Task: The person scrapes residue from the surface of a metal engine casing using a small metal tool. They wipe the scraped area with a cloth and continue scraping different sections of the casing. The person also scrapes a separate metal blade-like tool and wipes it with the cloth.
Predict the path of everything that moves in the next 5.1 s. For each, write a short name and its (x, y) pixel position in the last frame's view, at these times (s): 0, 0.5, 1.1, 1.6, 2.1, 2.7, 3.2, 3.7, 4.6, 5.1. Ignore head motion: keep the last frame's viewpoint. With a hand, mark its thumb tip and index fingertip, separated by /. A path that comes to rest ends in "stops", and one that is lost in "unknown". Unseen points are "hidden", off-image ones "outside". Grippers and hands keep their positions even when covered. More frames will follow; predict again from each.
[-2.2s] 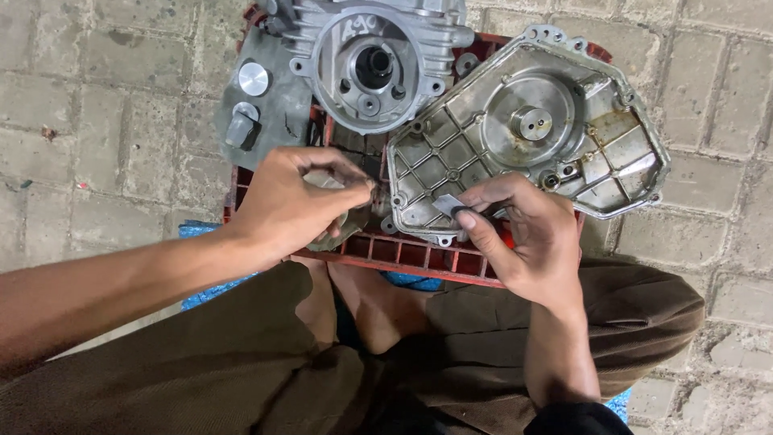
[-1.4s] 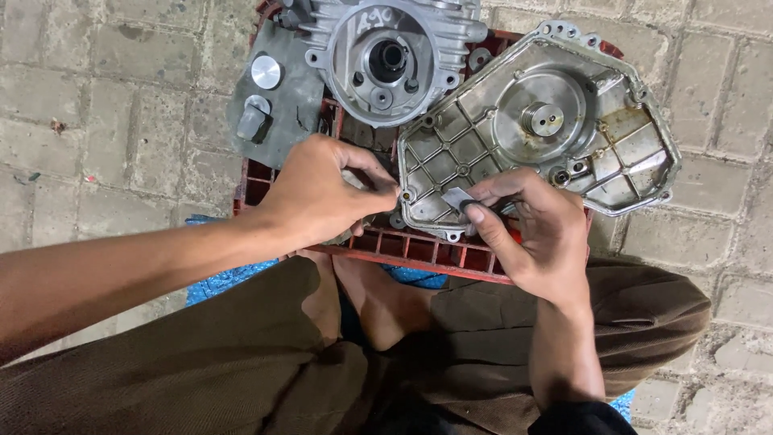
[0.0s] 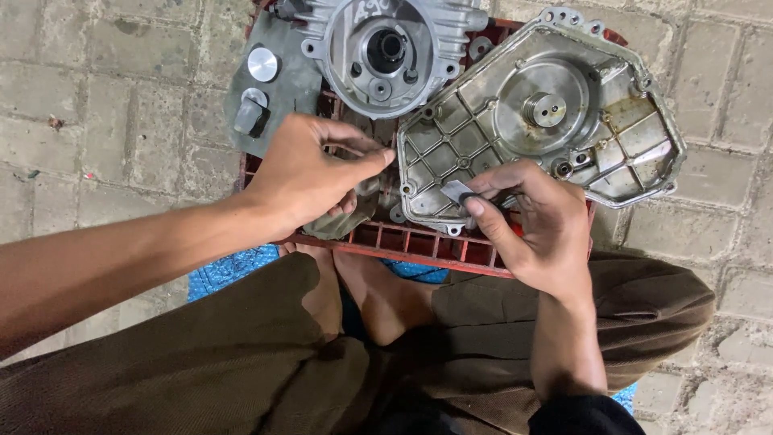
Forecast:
crumpled off-white cloth: (338, 217) (341, 218) (338, 219) (337, 218) (340, 218) (338, 217) (343, 219) (346, 221) (349, 206) (350, 215)
left hand: (378, 160)/(377, 160) (385, 164)/(382, 164) (389, 167)/(377, 164) (387, 161)/(380, 160) (395, 162)/(382, 161) (383, 163)/(374, 157) (388, 165)/(381, 161) (391, 164)/(389, 164) (389, 165)/(390, 154) (380, 162)/(389, 157)

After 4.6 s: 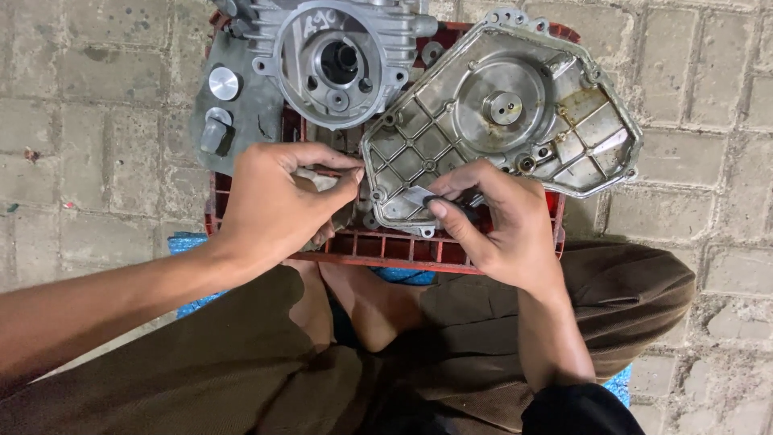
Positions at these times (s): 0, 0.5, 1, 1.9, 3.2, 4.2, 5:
crumpled off-white cloth: (320, 217) (321, 227) (326, 228) (324, 230) (318, 232) stops
left hand: (355, 174)/(357, 163) (347, 172)/(355, 166) (359, 173)/(352, 172) (349, 177)/(347, 178) (346, 182)/(349, 186) (365, 194)/(357, 190) (356, 187)/(353, 186)

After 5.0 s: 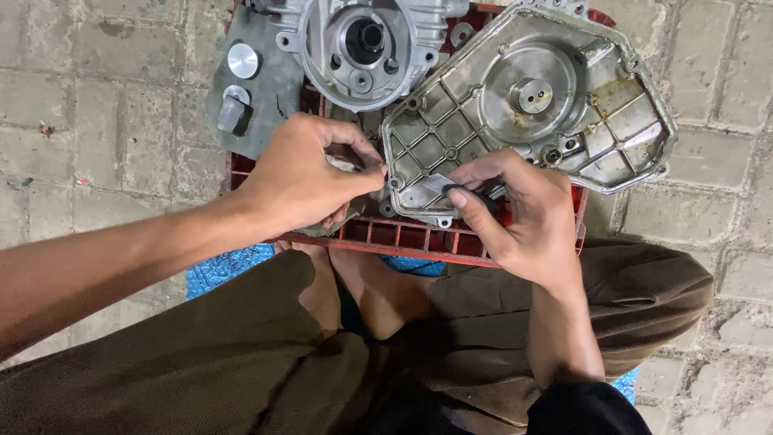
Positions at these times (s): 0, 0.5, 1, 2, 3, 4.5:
crumpled off-white cloth: (329, 220) (327, 219) (328, 217) hidden (289, 168) (299, 165)
left hand: (374, 174)/(371, 173) (388, 149)/(373, 162) (386, 150)/(377, 158) (385, 201)/(375, 199) (391, 196)/(376, 198) (388, 194)/(378, 197)

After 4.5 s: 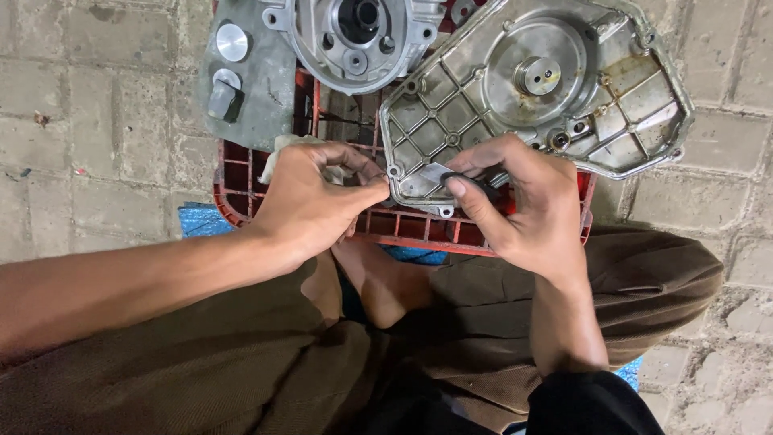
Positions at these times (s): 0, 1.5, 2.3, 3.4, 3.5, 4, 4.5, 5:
ribbed metal engine casing cover: (529, 91) (530, 92) (529, 92) (525, 94) (527, 93) (529, 87) (532, 91) (537, 143)
small flat metal scraper blade: (447, 178) (448, 177) (446, 177) (443, 178) (445, 178) (448, 170) (505, 152) (695, 202)
left hand: (386, 183)/(375, 186) (387, 186)/(377, 186) (384, 195)/(385, 186) (374, 179)/(377, 170) (381, 183)/(379, 175) (379, 190)/(376, 175) (402, 220)/(389, 189) (427, 259)/(413, 254)
right hand: (450, 175)/(454, 163) (450, 176)/(455, 162) (451, 178)/(458, 166) (448, 176)/(453, 161) (449, 175)/(454, 163) (453, 178)/(469, 163) (512, 153)/(534, 123) (748, 204)/(771, 189)

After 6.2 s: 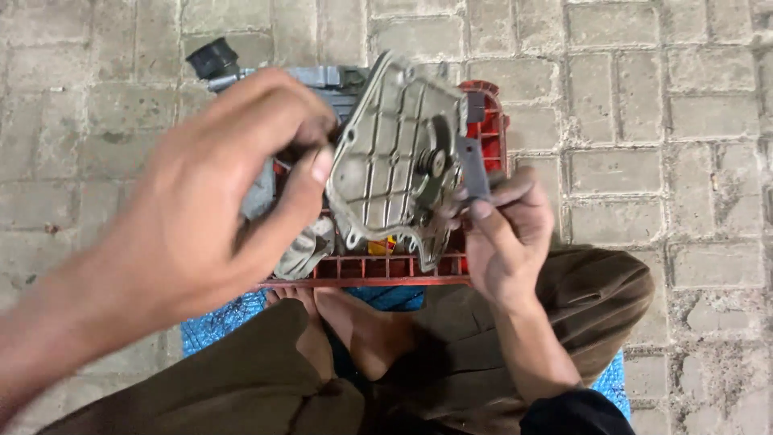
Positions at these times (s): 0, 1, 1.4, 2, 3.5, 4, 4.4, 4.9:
ribbed metal engine casing cover: (401, 160) (411, 139) (405, 174) (442, 185) (465, 191) stops
small flat metal scraper blade: (476, 175) (461, 168) (464, 229) (481, 250) (485, 265) (488, 255) (487, 263) (471, 271)
left hand: (316, 162)/(315, 169) (360, 148)/(383, 190) (372, 216)/(368, 188) (424, 227)/(422, 199) (435, 235)/(444, 194) (431, 234)/(437, 189) (441, 236)/(445, 196) (441, 234)/(440, 189)
right hand: (478, 207)/(502, 202) (486, 183)/(469, 144) (464, 244)/(482, 220) (491, 269)/(525, 264) (504, 280)/(520, 281) (516, 273)/(532, 287) (516, 275)/(527, 279) (490, 290)/(516, 297)

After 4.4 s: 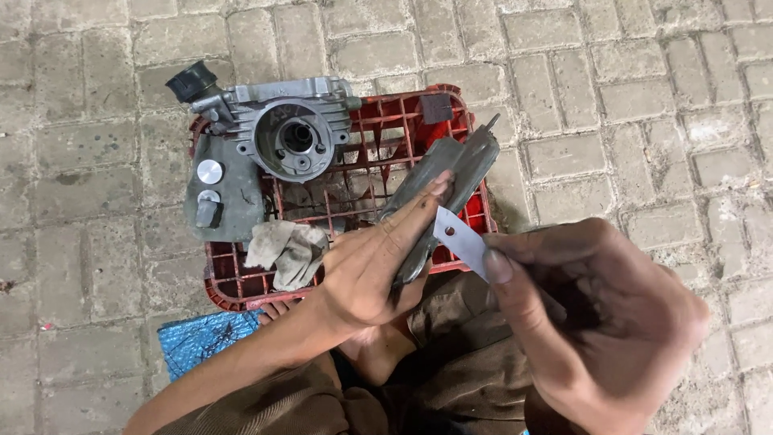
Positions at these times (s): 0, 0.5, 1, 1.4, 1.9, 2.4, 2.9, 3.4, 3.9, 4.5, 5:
ribbed metal engine casing cover: (444, 195) (441, 194) (440, 192) (444, 197) (445, 194) (437, 192) (444, 183) (439, 184) (440, 179) stops
small flat metal scraper blade: (473, 251) (461, 261) (432, 301) (449, 275) (429, 286) (444, 274) (426, 248) (426, 270) (430, 253) (387, 273) (404, 262)
left hand: (427, 240)/(427, 201) (427, 237)/(423, 194) (427, 238)/(417, 194) (423, 237)/(423, 193) (440, 234)/(425, 192) (438, 217)/(419, 185) (443, 222)/(437, 164) (462, 234)/(436, 160) (448, 219)/(433, 158) (458, 226)/(437, 160) (445, 214)/(437, 153)
right hand: (499, 257)/(509, 259) (480, 275)/(502, 277) (457, 322)/(477, 325) (472, 292)/(494, 303) (446, 309)/(455, 302) (468, 284)/(479, 287) (460, 269)/(459, 261) (444, 277)/(451, 267) (450, 262)/(467, 263) (414, 289)/(406, 278) (450, 268)/(454, 294)

